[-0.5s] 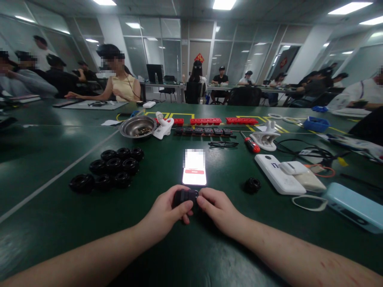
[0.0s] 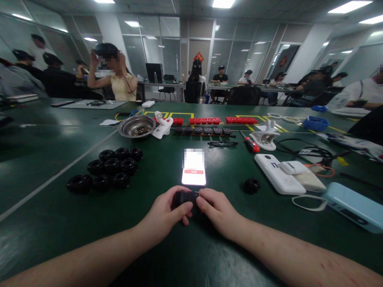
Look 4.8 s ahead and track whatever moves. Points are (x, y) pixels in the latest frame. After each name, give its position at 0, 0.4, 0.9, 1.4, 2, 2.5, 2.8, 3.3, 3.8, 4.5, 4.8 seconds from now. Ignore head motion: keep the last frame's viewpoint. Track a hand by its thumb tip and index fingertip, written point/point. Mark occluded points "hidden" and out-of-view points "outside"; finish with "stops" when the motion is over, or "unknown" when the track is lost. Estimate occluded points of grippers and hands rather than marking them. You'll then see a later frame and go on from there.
right hand: (196, 197)/(203, 211) (196, 198)/(199, 207) (196, 200)/(196, 207) (193, 203)/(196, 204) (194, 201)/(195, 204) (195, 200)/(198, 204) (195, 198)/(203, 208) (195, 200)/(202, 206) (193, 204)/(198, 204) (193, 201)/(197, 209) (191, 208)/(195, 205)

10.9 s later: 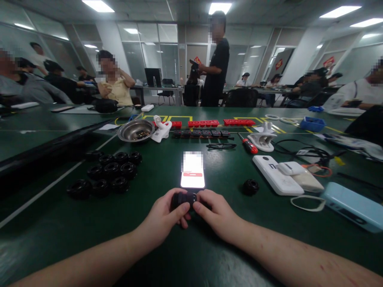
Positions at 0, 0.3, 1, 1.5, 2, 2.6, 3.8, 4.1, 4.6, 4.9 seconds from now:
right hand: (192, 203)/(200, 212) (192, 204)/(195, 211) (194, 202)/(199, 210) (193, 202)/(197, 210) (194, 201)/(195, 211) (192, 201)/(195, 211) (191, 204)/(193, 208) (193, 200)/(197, 213) (193, 202)/(196, 212) (192, 204)/(194, 208)

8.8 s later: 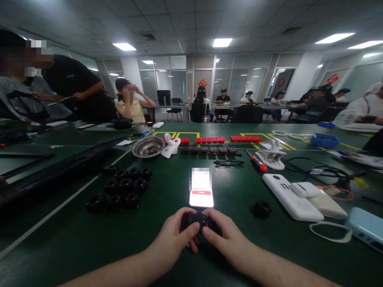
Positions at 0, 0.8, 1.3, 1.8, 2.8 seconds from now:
left hand: (201, 222)/(200, 218) (201, 221)/(198, 218) (202, 225)/(199, 219) (202, 222)/(199, 217) (205, 234)/(208, 222)
right hand: (202, 227)/(200, 227) (203, 222)/(206, 230) (204, 222)/(205, 232) (204, 222)/(205, 231) (209, 228)/(202, 211)

